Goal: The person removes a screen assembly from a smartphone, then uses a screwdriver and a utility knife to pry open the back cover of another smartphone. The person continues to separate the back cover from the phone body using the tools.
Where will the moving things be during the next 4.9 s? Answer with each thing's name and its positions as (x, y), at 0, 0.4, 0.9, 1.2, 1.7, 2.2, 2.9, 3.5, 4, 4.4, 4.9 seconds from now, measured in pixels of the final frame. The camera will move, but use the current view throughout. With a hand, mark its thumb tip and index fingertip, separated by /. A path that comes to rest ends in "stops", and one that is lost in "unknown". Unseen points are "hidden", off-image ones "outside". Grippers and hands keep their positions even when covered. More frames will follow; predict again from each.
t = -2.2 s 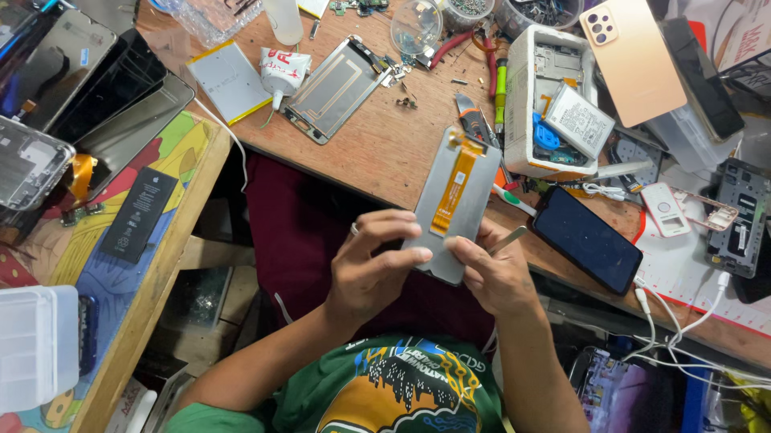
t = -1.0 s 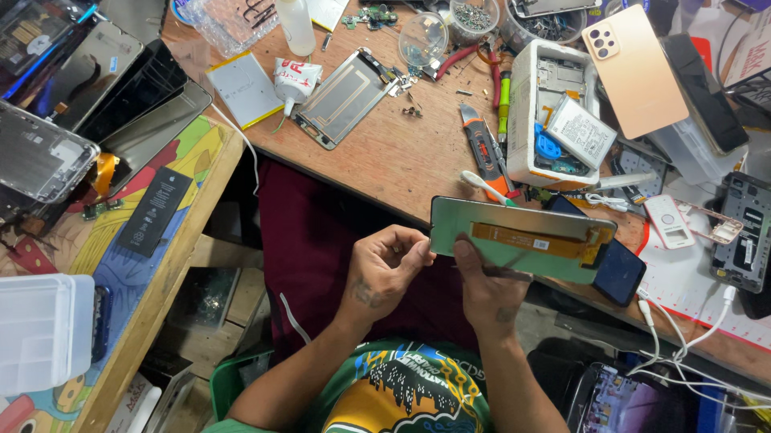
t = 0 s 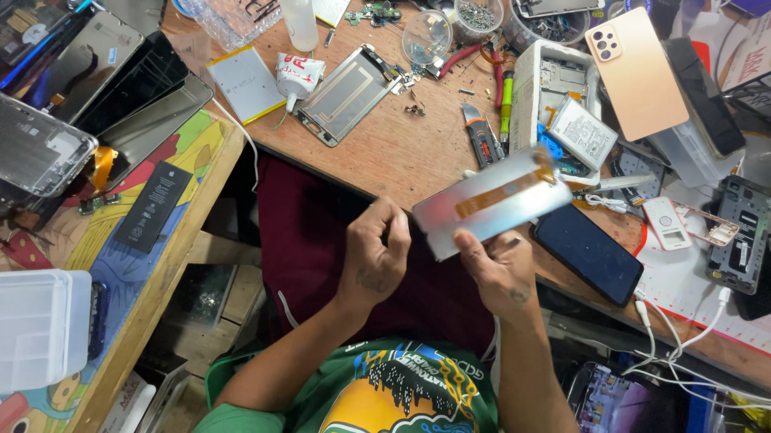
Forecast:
screen assembly with orange flex cable: (492, 202) (442, 185) (441, 141) (427, 137) (424, 132) (429, 132) (432, 142) (460, 175) (482, 181) (489, 180) (489, 187)
metal tweezers: (506, 247) (485, 220) outside hidden hidden hidden (590, 221) (504, 222) (516, 227) (517, 229) (501, 244)
left hand: (405, 213)/(400, 227) (405, 207)/(411, 205) (404, 121)/(417, 114) (403, 105)/(408, 105) (401, 106)/(403, 101) (405, 110)/(404, 99) (372, 136)/(368, 133) (402, 202)/(391, 185) (420, 208)/(419, 214) (421, 205)/(422, 208) (413, 194)/(413, 202)
right hand: (460, 235)/(456, 237) (442, 234)/(432, 218) outside outside outside outside (527, 193)/(517, 174) (462, 204)/(453, 195) (481, 207)/(468, 208) (483, 207)/(472, 208) (465, 213)/(461, 210)

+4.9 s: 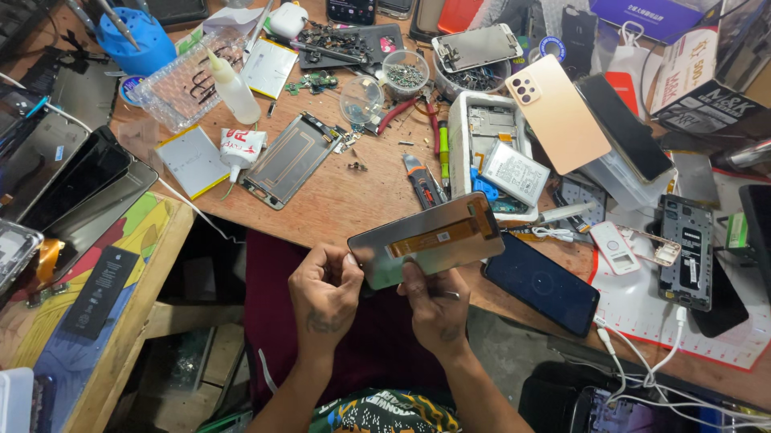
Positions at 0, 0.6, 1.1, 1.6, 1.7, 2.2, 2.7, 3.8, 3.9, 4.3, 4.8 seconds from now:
metal tweezers: (446, 295) (450, 282) (454, 271) (452, 274) (452, 275) (451, 277) (457, 276) (466, 269) (466, 269) (468, 274) (467, 266)
left hand: (354, 256)/(355, 264) (347, 254)/(342, 262) (329, 250)/(332, 263) (360, 256)/(356, 259) (356, 255)/(359, 258) (353, 254)/(349, 264) (353, 260)/(346, 262) (363, 242)/(367, 239) (362, 240)/(367, 242) (354, 255)/(354, 258) (354, 263)/(344, 265)
right hand: (408, 268)/(405, 264) (407, 264)/(404, 265) (416, 261)/(411, 271) (420, 261)/(415, 260) (419, 261)/(413, 260) (414, 263)/(409, 266) (416, 262)/(412, 268) (436, 256)/(426, 258) (435, 256)/(426, 259) (428, 264)/(424, 269) (425, 260)/(421, 259)

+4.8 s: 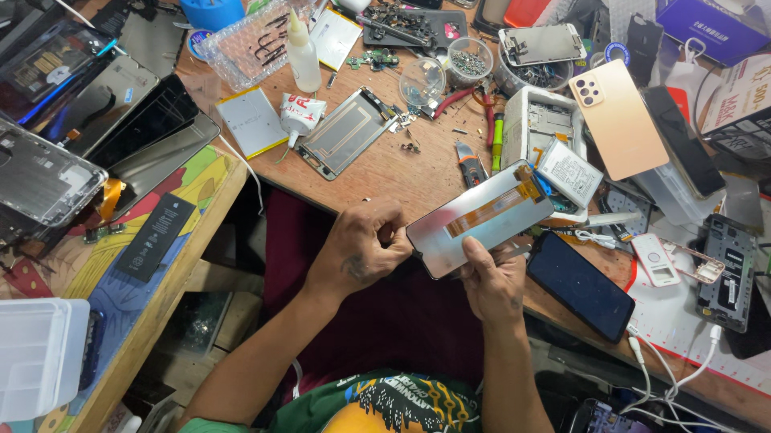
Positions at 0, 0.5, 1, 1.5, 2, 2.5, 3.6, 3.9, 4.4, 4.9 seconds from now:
screen assembly with orange flex cable: (479, 219) (482, 220) (484, 223) (470, 228) (475, 223) (469, 228) (432, 255) (375, 272) (211, 379) (168, 403)
metal tweezers: (514, 251) (520, 249) (521, 253) (514, 255) (516, 255) (512, 252) (484, 274) (439, 278) (376, 295) (368, 304)
left hand: (404, 234)/(394, 234) (401, 218)/(399, 223) (407, 239)/(404, 246) (405, 262)/(396, 263) (400, 217)/(379, 243) (415, 258)/(406, 279) (409, 216)/(409, 229) (365, 263)/(372, 258) (203, 367)/(218, 365) (212, 370)/(183, 403)
right hand: (472, 241)/(467, 239) (481, 241)/(473, 237) (478, 247)/(472, 242) (472, 251)/(462, 243) (481, 244)/(464, 237) (476, 241)/(461, 239) (451, 263)/(437, 263) (400, 274)/(394, 272) (339, 301)/(345, 299) (336, 307)/(342, 309)

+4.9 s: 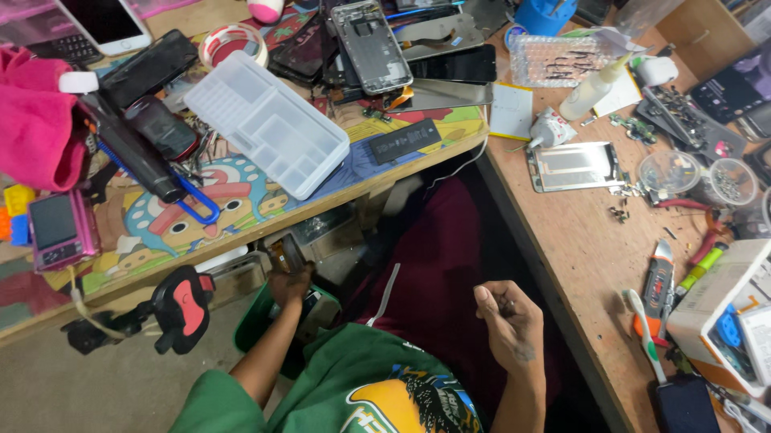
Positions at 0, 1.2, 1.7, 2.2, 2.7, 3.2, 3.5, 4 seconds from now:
metal tweezers: (506, 307) (541, 293) hidden hidden hidden hidden hidden hidden
left hand: (313, 260)/(278, 265) (306, 232)/(270, 219) (401, 230)/(401, 223) (624, 216)/(635, 205) (624, 206)/(638, 199) (627, 206)/(632, 204) (622, 201)/(632, 198) (618, 205)/(625, 199)
right hand: (480, 288)/(478, 294) (512, 280)/(522, 265) (594, 253)/(604, 223) (594, 235)/(609, 218) (617, 230)/(633, 214) (624, 231)/(635, 220) (619, 232)/(626, 221) (617, 239)/(626, 227)

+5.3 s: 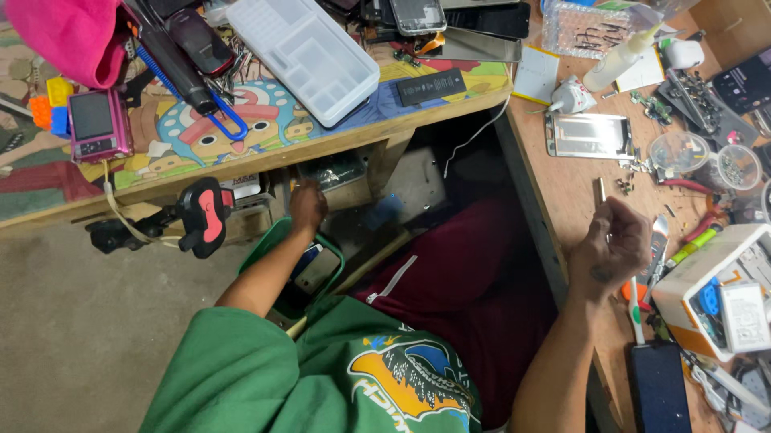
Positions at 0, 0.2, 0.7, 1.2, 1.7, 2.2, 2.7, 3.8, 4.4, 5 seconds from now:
metal tweezers: (602, 202) (608, 203) (596, 209) (594, 219) stops
white smartphone with cracked screen: hidden hidden hidden hidden (458, 168) (497, 220) (589, 239) (634, 278) (653, 281) (654, 282)
white phone back cover: hidden hidden hidden hidden hidden hidden hidden (634, 275) (653, 278) (653, 278)
left hand: (321, 191)/(320, 181) (354, 189)/(352, 182) (434, 145)/(430, 132) (427, 145)/(416, 128) (447, 181)/(461, 160) (514, 204)/(519, 212) (571, 217)/(591, 223) (581, 324)/(610, 287) (601, 318)/(639, 282) (599, 314)/(641, 275)
right hand: (606, 209)/(607, 205) (610, 210)/(613, 208) (598, 213)/(609, 205) (604, 214)/(617, 206) (607, 240)/(621, 233) (615, 291)/(628, 283) (606, 298)/(625, 278) (645, 302)/(645, 266) (646, 306)/(663, 275) (641, 302)/(655, 277)

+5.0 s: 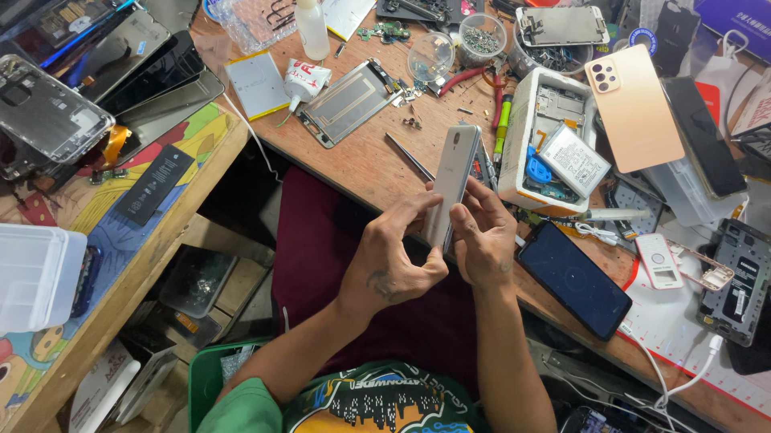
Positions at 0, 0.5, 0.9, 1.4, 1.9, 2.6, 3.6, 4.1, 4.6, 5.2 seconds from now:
white smartphone with cracked screen: (454, 188) (456, 190) (460, 188) (455, 190) (459, 177) (445, 175) (445, 177) (435, 173) (435, 183) (466, 177)
white phone back cover: (451, 185) (450, 184) (454, 184) (449, 184) (454, 174) (440, 171) (439, 175) (427, 177) (419, 197) (410, 168)
left hand: (436, 252)/(438, 194) (423, 251)/(438, 193) (436, 256)/(442, 197) (452, 198)/(448, 148) (469, 213)/(456, 142) (448, 196)/(439, 142) (441, 143)/(456, 105) (449, 148)/(449, 107) (430, 169)/(450, 116) (406, 133)/(417, 107)
right hand: (460, 210)/(460, 176) (457, 209)/(458, 175) (463, 209)/(464, 174) (453, 217)/(459, 177) (460, 227)/(460, 183) (439, 206)/(452, 172) (435, 208)/(451, 164) (426, 209)/(445, 164) (426, 213)/(450, 165) (485, 192)/(466, 163)

